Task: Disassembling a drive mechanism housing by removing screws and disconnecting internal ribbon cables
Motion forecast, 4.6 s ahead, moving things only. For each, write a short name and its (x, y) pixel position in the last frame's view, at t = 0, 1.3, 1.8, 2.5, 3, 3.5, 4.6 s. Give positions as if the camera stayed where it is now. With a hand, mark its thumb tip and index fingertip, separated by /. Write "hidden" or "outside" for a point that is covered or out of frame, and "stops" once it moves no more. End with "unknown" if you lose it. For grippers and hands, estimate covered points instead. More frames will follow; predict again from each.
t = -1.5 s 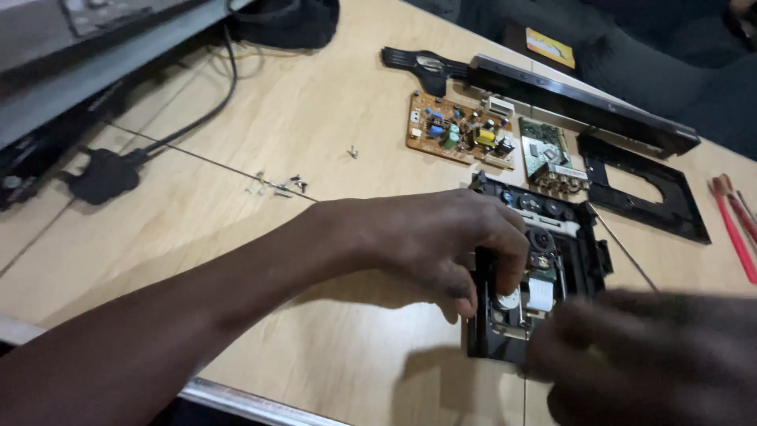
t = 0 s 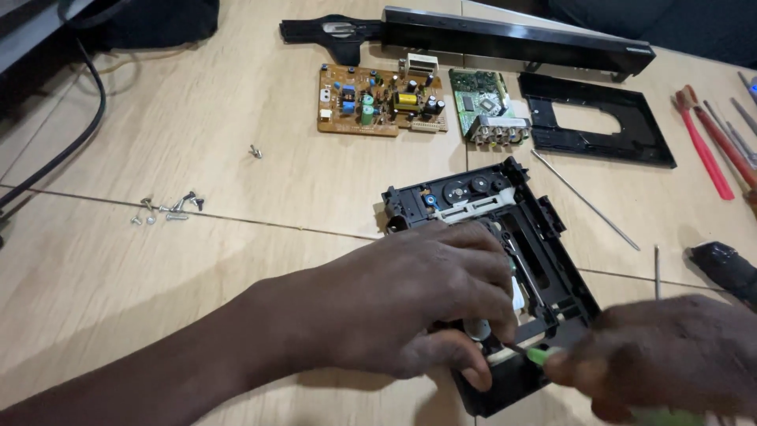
black plastic disc drive mechanism: (503, 284) (489, 282) (492, 293) (494, 299) (495, 296) (501, 298) (494, 303)
green translucent screwdriver: (546, 357) (592, 327) (571, 338) (549, 349) (537, 367) (534, 375) (562, 381)
left hand: (494, 369)/(506, 348) (484, 340)/(506, 333) (478, 342)/(540, 352) (485, 346)/(531, 352) (472, 339)/(535, 348) (498, 355)/(549, 364) (488, 350)/(528, 343)
right hand: (578, 417)/(565, 392) outside/(529, 290) unknown

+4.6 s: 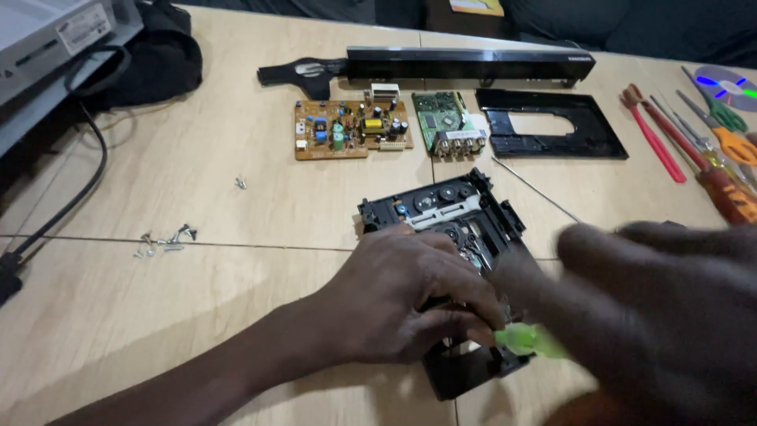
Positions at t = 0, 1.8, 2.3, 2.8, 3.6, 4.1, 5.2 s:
black plastic disc drive mechanism: (461, 282) (458, 282) (460, 285) (468, 290) (453, 288) (452, 287) (444, 287)
green translucent screwdriver: (523, 340) hidden hidden (563, 292) (539, 224) (549, 221) (525, 259)
left hand: (460, 323)/(494, 313) (474, 330)/(490, 327) (451, 347)/(487, 334) (472, 351)/(476, 330) (476, 350)/(463, 333) (472, 362)/(499, 327) (475, 356)/(467, 337)

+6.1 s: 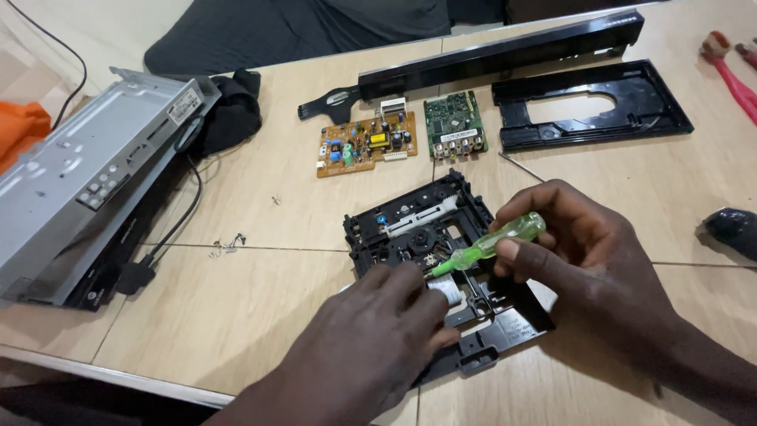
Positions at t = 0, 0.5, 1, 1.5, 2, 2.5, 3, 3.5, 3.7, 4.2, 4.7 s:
green translucent screwdriver: (478, 252) (479, 253) (479, 252) (477, 255) (492, 224) (495, 221) (497, 221) (495, 221) (495, 221) (515, 215) (512, 254)
left hand: (457, 336)/(439, 311) (450, 340)/(437, 316) (441, 341)/(437, 317) (395, 312)/(388, 309) (255, 215)/(258, 212) (250, 223)/(250, 218) (232, 218)/(252, 203) (252, 211)/(252, 195) (255, 211)/(249, 194) (348, 202)/(346, 180) (383, 223)/(388, 198)
right hand: (497, 252)/(497, 226) (497, 252)/(499, 228) (498, 253)/(500, 228) (497, 254)/(497, 230) (523, 218)/(526, 199) (533, 213)/(538, 190) (532, 214)/(536, 191) (529, 214)/(533, 190) (529, 213)/(535, 190) (544, 180)/(532, 197) (535, 224)/(540, 215)

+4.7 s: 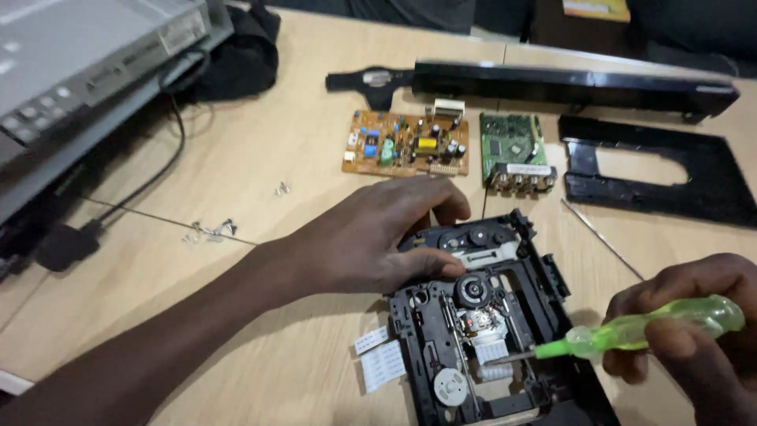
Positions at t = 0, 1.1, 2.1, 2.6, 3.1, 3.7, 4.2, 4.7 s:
green translucent screwdriver: (609, 337) (563, 341) (639, 321) (592, 329) (595, 335) (609, 329) (606, 339) (622, 343)
optical laser pickup with ribbon cable: (481, 323) (481, 323) (481, 323) (481, 323) (481, 323) (475, 329) (486, 338) (495, 340)
left hand: (466, 266)/(460, 225) (424, 230)/(460, 225) (482, 425)/(526, 286) (505, 395)/(520, 276) (513, 343)/(526, 281) (496, 345)/(518, 311) (465, 301)/(510, 298) (432, 307)/(497, 305)
right hand: (662, 317)/(653, 299) (609, 329)/(597, 318) (659, 307)/(667, 288) (601, 322)/(578, 314) (613, 325)/(594, 327) (636, 312)/(612, 329) (628, 318)/(607, 330) (646, 328)/(628, 329)

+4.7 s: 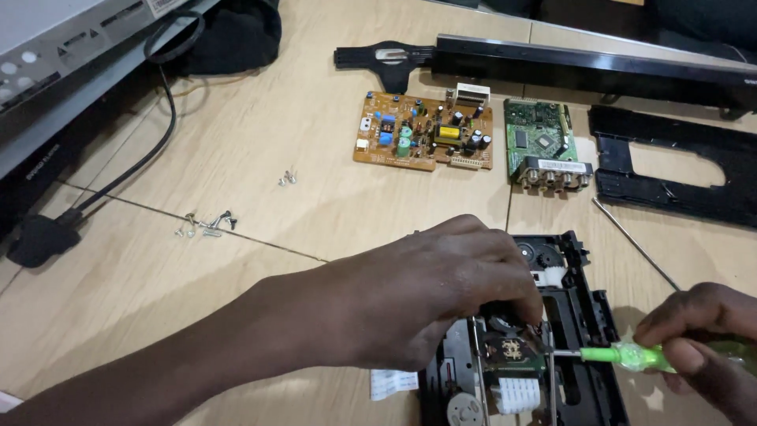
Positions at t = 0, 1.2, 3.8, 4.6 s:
black plastic disc drive mechanism: (518, 349) (506, 360) (509, 358) (514, 362)
green translucent screwdriver: (645, 356) (641, 343) outside outside
optical laser pickup with ribbon cable: (512, 351) (498, 362) (534, 393) (524, 392)
left hand: (455, 323)/(533, 327) (451, 290)/(487, 310) (476, 328)/(484, 302) (469, 355)/(499, 305)
right hand: (673, 343)/(650, 341) (671, 353)/(654, 318) outside/(631, 424) (642, 402)/(616, 413)

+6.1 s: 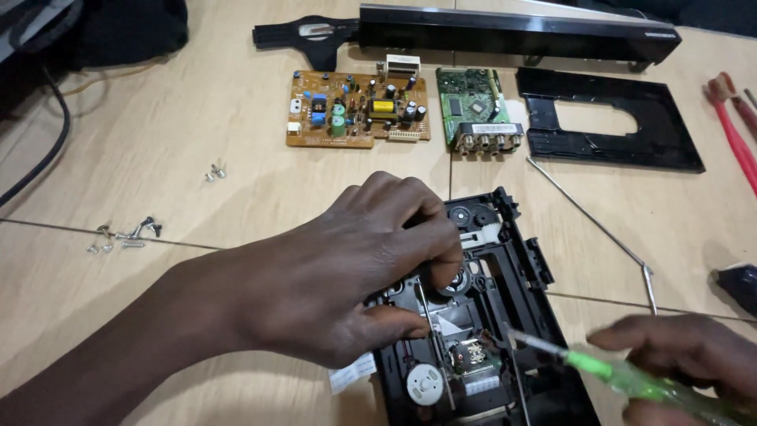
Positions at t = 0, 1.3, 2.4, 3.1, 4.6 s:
black plastic disc drive mechanism: (467, 322) (469, 341) (454, 329) (452, 328) (456, 322)
green translucent screwdriver: (627, 379) (635, 309) (537, 349) (524, 346) (531, 340)
left hand: (421, 334)/(433, 290) (420, 334)/(426, 285) (404, 312)/(425, 265) (400, 314)/(422, 267) (396, 312)/(434, 284)
right hand: (628, 405)/(598, 348) (596, 317)/(607, 339) (485, 381)/(444, 321) (464, 375)/(441, 339) (485, 369)/(460, 334)

